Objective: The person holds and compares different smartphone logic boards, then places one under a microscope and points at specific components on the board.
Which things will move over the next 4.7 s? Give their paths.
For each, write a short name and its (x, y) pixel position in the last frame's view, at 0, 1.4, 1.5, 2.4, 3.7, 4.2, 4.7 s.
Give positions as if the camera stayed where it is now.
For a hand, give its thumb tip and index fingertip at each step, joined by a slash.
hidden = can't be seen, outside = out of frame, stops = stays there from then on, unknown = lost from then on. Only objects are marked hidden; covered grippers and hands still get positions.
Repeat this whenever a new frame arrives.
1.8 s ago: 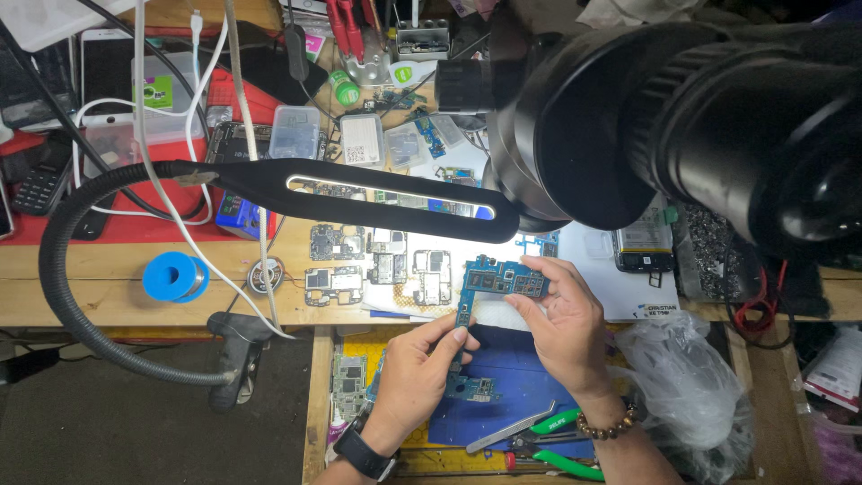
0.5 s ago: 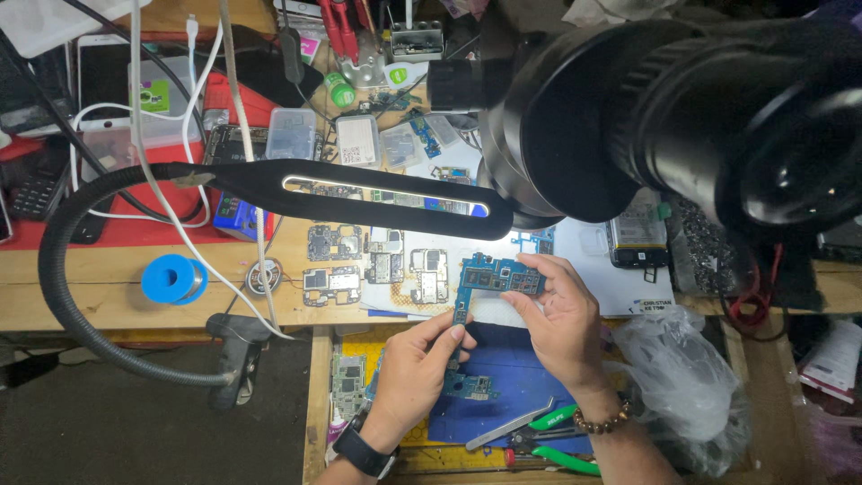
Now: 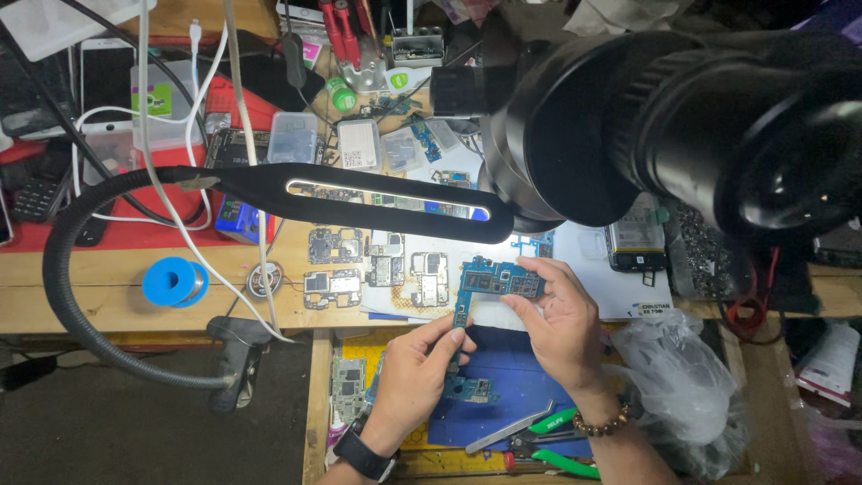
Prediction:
large blue C-shaped logic board: (465, 299) (467, 321) (465, 323) (477, 325) (444, 318) (479, 301) (496, 292)
small squarish blue logic board: (535, 244) (535, 244) (535, 244) (535, 244) (560, 263) (570, 265) (576, 271)
left hand: (460, 335)/(470, 321) (459, 348)/(465, 321) (473, 368)/(463, 329) (473, 372)/(484, 348) (437, 345)/(444, 328) (473, 321)/(477, 298) (484, 303)/(486, 281)
right hand: (506, 299)/(516, 260) (515, 303)/(532, 256) (515, 312)/(538, 266) (509, 351)/(513, 320) (554, 292)/(566, 250) (566, 303)/(573, 273) (527, 338)/(525, 307)

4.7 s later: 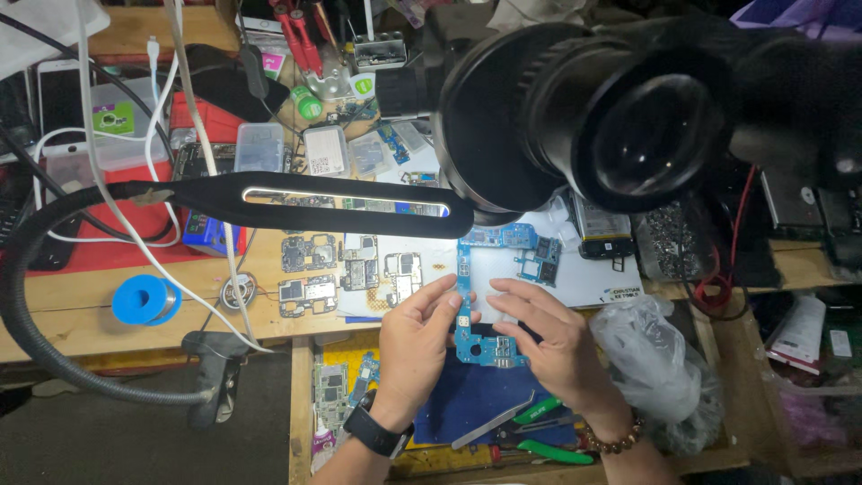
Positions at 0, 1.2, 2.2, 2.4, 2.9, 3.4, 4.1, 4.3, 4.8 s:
right hand: (496, 330)/(492, 299) (534, 255)/(531, 233) stops

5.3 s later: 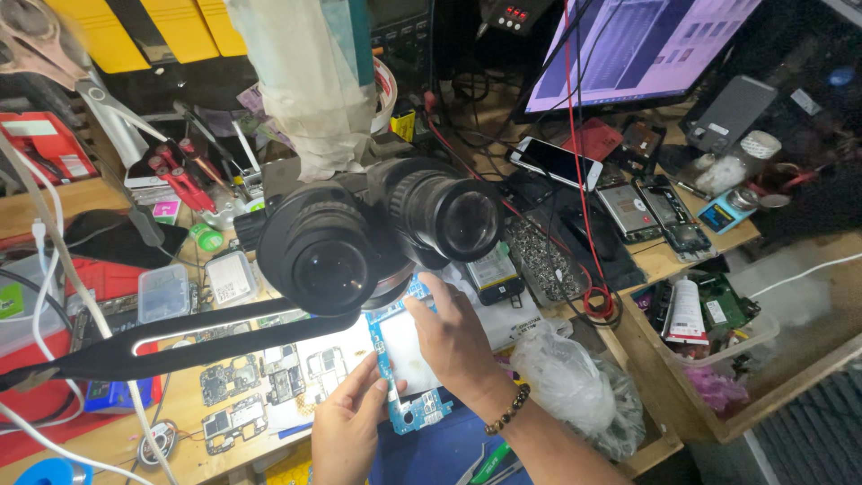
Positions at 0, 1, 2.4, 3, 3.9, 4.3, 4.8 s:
left hand: (383, 384)/(376, 357) (398, 384)/(379, 356) (403, 384)/(380, 355) (402, 383)/(381, 356) (396, 384)/(372, 356) stops

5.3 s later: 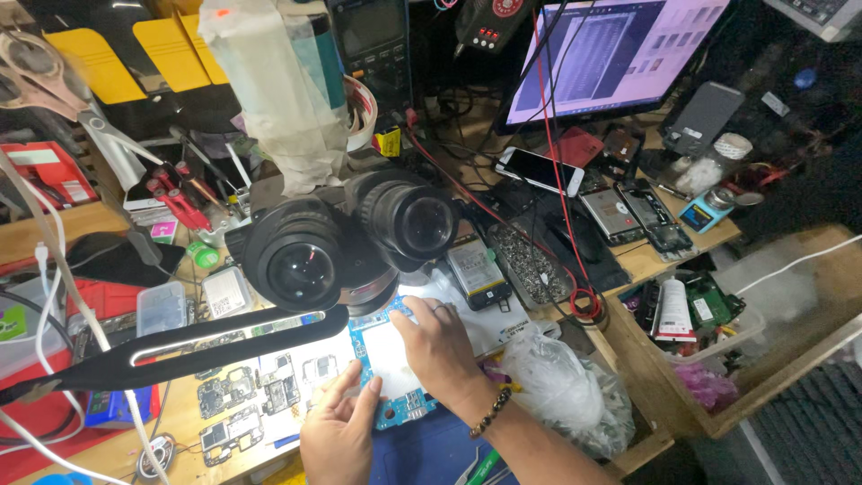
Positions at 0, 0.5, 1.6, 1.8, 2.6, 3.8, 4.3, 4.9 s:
large blue C-shaped logic board: (361, 357) (361, 354) (346, 386) (346, 393) (366, 451) (374, 462) (354, 466) (365, 448)
left hand: (375, 385)/(359, 362) (370, 381)/(359, 362) (359, 427)/(336, 400) (359, 431)/(336, 405) outside outside/(379, 479) outside/(319, 480) outside
right hand: (405, 331)/(395, 316) (405, 327)/(397, 312) (402, 340)/(403, 318) (409, 351)/(412, 310) (406, 399)/(399, 373) (396, 421)/(387, 401) (429, 441)/(416, 419) (443, 436)/(436, 414)

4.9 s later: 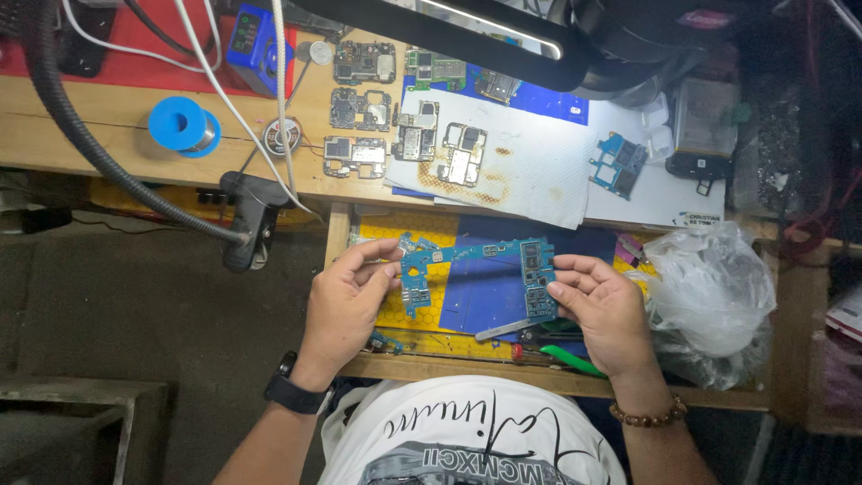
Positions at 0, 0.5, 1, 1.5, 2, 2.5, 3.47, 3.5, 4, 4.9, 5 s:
large blue C-shaped logic board: (478, 251) (477, 244) (515, 241) (480, 256) (432, 266) (454, 267) (491, 266) (491, 266) (481, 270) (474, 277) (465, 284)
narrow blue logic board with silver shield: (415, 248) (415, 248) (392, 259) (387, 257) (390, 256) (391, 249) (405, 248) (405, 247) (411, 251) (405, 261) (403, 265)
left hand: (391, 266)/(397, 244) (386, 268)/(391, 244) (391, 287)/(376, 267) (385, 278)/(371, 260) (387, 273)/(380, 250) (387, 269)/(378, 249) (402, 266)/(392, 249) (402, 267)/(392, 249) (395, 262)/(395, 250) (395, 292)/(387, 278) (404, 291)/(406, 282)
right hand: (555, 287)/(556, 262) (563, 283)/(564, 259) (594, 279)/(597, 254) (562, 280)/(558, 254) (517, 267)/(525, 241) (519, 289)/(537, 253) (552, 295)/(572, 266) (551, 295)/(572, 267) (544, 297)/(564, 268) (539, 302)/(557, 276) (531, 305)/(549, 280)

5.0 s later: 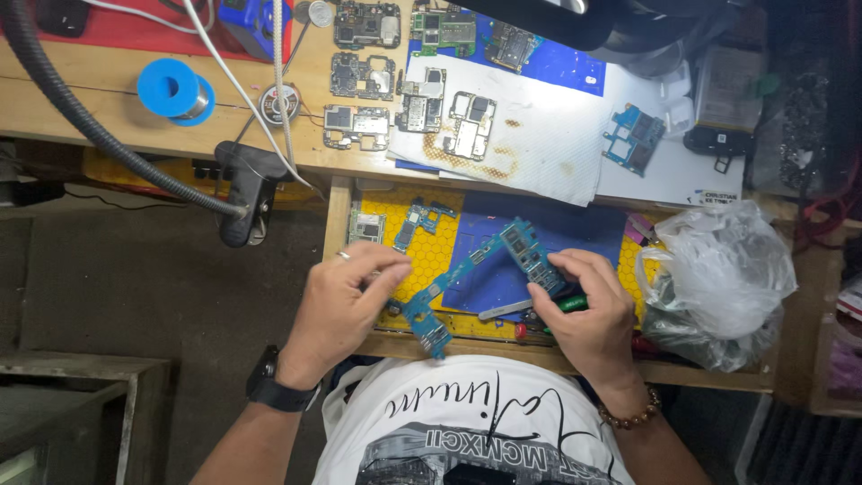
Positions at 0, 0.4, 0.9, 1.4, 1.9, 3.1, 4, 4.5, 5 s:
large blue C-shaped logic board: (467, 264) (469, 259) (478, 259) (476, 263) (495, 250) stops
green rectangular logic board: (366, 230) (366, 252) (364, 254) (377, 244) (488, 256) (553, 151) (566, 118) (564, 117) (586, 123)
left hand: (402, 272)/(404, 263) (359, 249)/(355, 225) (374, 272)/(352, 215) (362, 214)/(363, 194) (475, 225)/(475, 206) (527, 201)/(528, 169) (482, 282)/(469, 254) (483, 284)/(472, 255) (483, 268)/(473, 256)
right hand: (534, 286)/(554, 259) (535, 283)/(554, 256) (541, 278)/(557, 255) (537, 280)/(556, 256) (509, 296)/(503, 283) (553, 210)/(562, 179) (567, 170)/(574, 140) (561, 168)/(570, 139) (579, 189)/(594, 161)

